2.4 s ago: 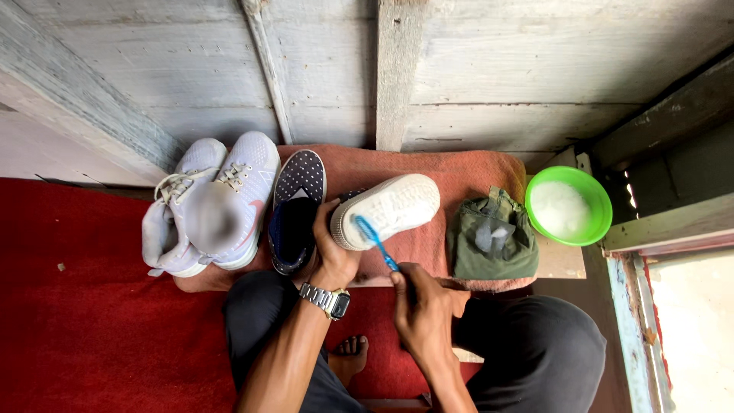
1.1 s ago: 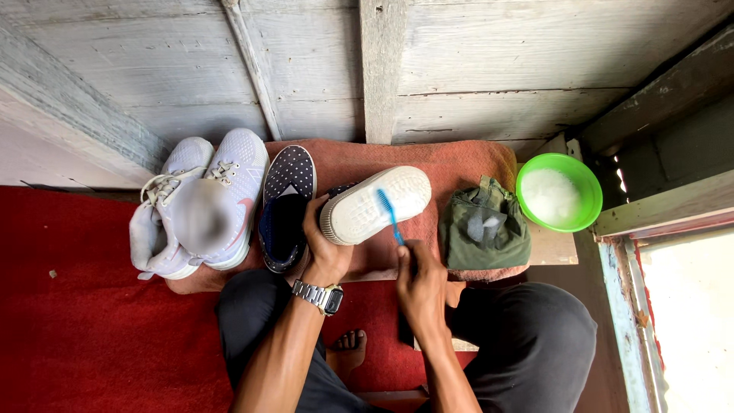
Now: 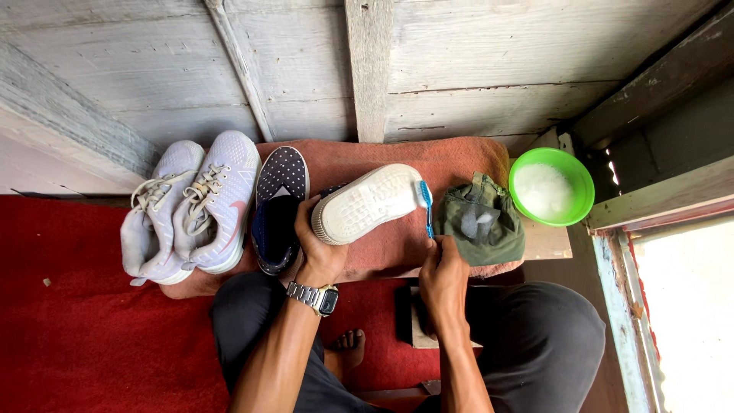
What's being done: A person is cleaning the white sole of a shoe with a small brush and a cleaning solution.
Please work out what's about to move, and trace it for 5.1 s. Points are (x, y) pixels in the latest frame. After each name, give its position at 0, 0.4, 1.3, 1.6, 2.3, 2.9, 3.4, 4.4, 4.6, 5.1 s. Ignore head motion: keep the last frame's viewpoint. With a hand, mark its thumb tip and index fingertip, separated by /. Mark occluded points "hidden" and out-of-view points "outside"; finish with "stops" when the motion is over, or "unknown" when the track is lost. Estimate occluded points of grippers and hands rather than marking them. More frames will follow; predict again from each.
blue toothbrush: (429, 213) (379, 230) (374, 231) (394, 217) (378, 230) (372, 230) (389, 219) (382, 218) (374, 227) (385, 221)
left hand: (320, 193)/(321, 200) (346, 214)/(326, 199) (317, 200)/(319, 206) (316, 197)/(322, 201) (316, 201)/(329, 199) (329, 210)/(326, 199) (319, 192)/(322, 196) stops
right hand: (432, 242)/(430, 245) (389, 264)/(389, 269) (387, 261)/(385, 262) (403, 247)/(403, 246) (388, 265)/(387, 267) (387, 259)/(386, 260) (399, 247)/(399, 247) (391, 249)/(392, 251) (388, 255)/(388, 259) (395, 249)/(391, 250)

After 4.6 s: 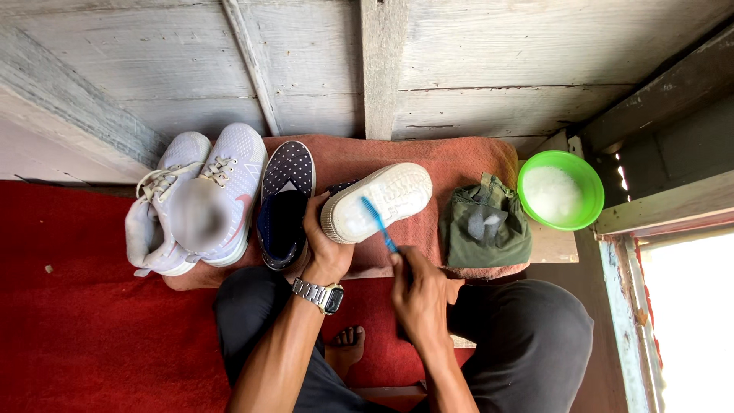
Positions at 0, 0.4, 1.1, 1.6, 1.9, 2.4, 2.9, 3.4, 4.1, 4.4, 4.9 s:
blue toothbrush: (381, 226) (392, 220) (384, 234) (386, 227) (393, 218) (434, 209) (410, 226) (364, 241) (392, 214) (388, 219) (392, 223)
left hand: (323, 193)/(339, 189) (325, 192)/(326, 199) (321, 195)/(334, 190) (322, 197)/(337, 195) (328, 188)/(330, 196) (323, 191)/(328, 196) (322, 197)/(330, 196) (318, 199)/(344, 205) (324, 195)/(335, 191) stops
right hand: (395, 255)/(394, 259) (401, 249)/(397, 249) (393, 270)/(393, 272) (399, 258)/(398, 260) (405, 247)/(403, 249) (435, 242)/(432, 244) (413, 258)/(411, 260) (365, 276)/(361, 291) (401, 247)/(401, 247) (400, 249)/(396, 250) (403, 254)/(398, 253)

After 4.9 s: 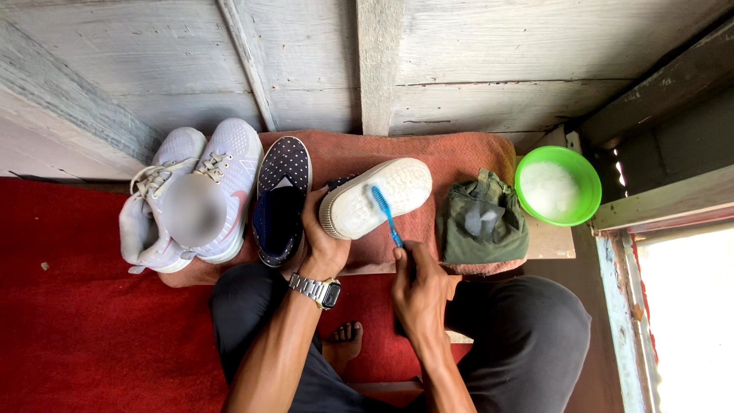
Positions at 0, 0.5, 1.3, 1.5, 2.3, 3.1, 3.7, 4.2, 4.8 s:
blue toothbrush: (390, 219) (442, 205) (388, 217) (377, 229) (367, 234) (363, 238) (441, 206) (407, 215) (385, 224)
left hand: (329, 187)/(329, 190) (326, 188)/(328, 192) (348, 212)/(329, 193) (321, 192)/(339, 182) (331, 182)/(332, 186) (327, 200)/(329, 192) (324, 184)/(327, 187) (325, 185)/(328, 188) (328, 189)/(330, 193)
right hand: (400, 251)/(396, 249) (440, 236)/(437, 240) (398, 249)/(398, 246) (387, 260)/(388, 259) (383, 263)/(380, 263) (382, 264)/(383, 261) (440, 237)/(433, 239) (408, 247)/(401, 254) (397, 252)/(393, 250)

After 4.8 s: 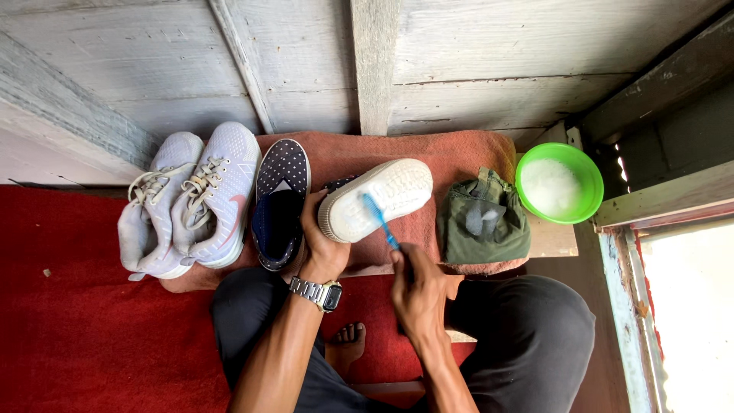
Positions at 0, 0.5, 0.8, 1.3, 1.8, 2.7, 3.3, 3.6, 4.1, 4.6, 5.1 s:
blue toothbrush: (384, 225) (385, 223) (441, 204) (413, 222) (381, 219) (386, 226) (373, 226) (369, 230) (402, 211) (365, 239) (383, 229)
left hand: (326, 191)/(328, 194) (321, 191)/(322, 195) (322, 192)/(323, 198) (326, 185)/(327, 191) (323, 188)/(325, 193) (358, 212)/(329, 194) (331, 206)/(330, 196) (321, 190)/(324, 194) (321, 191)/(323, 191) (319, 194)/(322, 197) (324, 189)/(325, 192)
right hand: (397, 252)/(393, 251) (398, 251)/(394, 250) (442, 238)/(436, 238) (416, 254)/(411, 259) (395, 246)/(392, 243) (396, 255)/(392, 254) (385, 256)/(386, 252) (381, 257)/(381, 256) (408, 239)/(407, 240) (385, 261)/(387, 258) (394, 251)/(393, 248)

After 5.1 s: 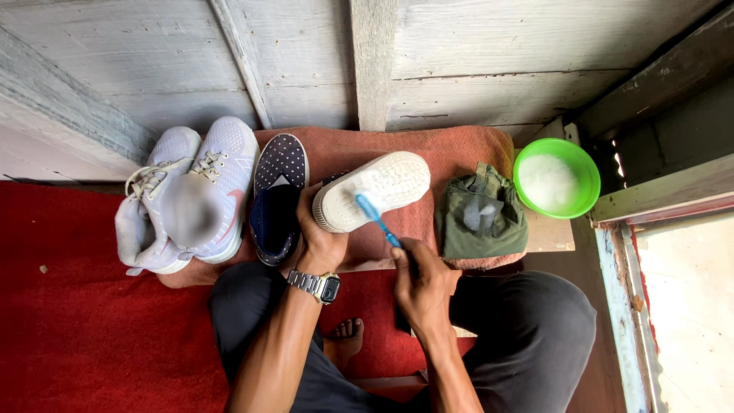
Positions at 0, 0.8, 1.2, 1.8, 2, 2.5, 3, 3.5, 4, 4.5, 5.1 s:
blue toothbrush: (381, 224) (379, 220) (385, 213) (375, 218) (387, 202) (451, 175) (446, 193) (414, 193) (441, 195) (421, 210) (389, 201)
left hand: (322, 184)/(323, 187) (321, 186)/(334, 181) (338, 203)/(323, 187) (322, 181)/(328, 181) stops
right hand: (392, 246)/(391, 242) (391, 247)/(387, 248) (397, 242)/(392, 241) (387, 247)/(386, 244) (403, 233)/(403, 234) (470, 210)/(457, 221) (452, 224)/(436, 229) (424, 220)/(428, 221) (442, 222)/(447, 226) (415, 242)/(416, 248) (399, 230)/(400, 230)

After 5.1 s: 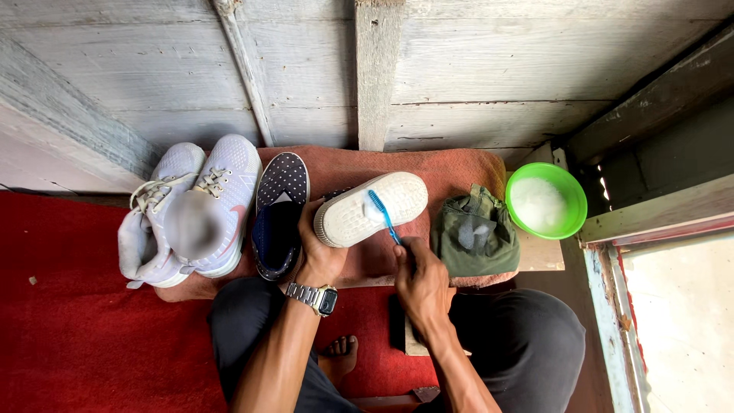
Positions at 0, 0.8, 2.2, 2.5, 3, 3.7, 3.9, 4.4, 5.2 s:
blue toothbrush: (388, 219) (382, 222) (381, 229) (389, 225) (367, 244) (370, 247) (388, 233) (397, 230) (401, 224)
left hand: (322, 201)/(324, 205) (323, 198)/(324, 204) (320, 202)/(334, 195) (323, 201)/(325, 205) (324, 206)/(333, 204) (330, 212)/(330, 207) (344, 218)/(331, 205) (323, 205)/(326, 207) (322, 205)/(328, 205)
right hand: (397, 247)/(397, 248) (400, 242)/(397, 243) (398, 261)/(396, 260) (399, 255)/(398, 253) (385, 274)/(384, 269) (388, 277)/(388, 274) (401, 261)/(401, 259) (409, 257)/(408, 252) (415, 252)/(416, 249)

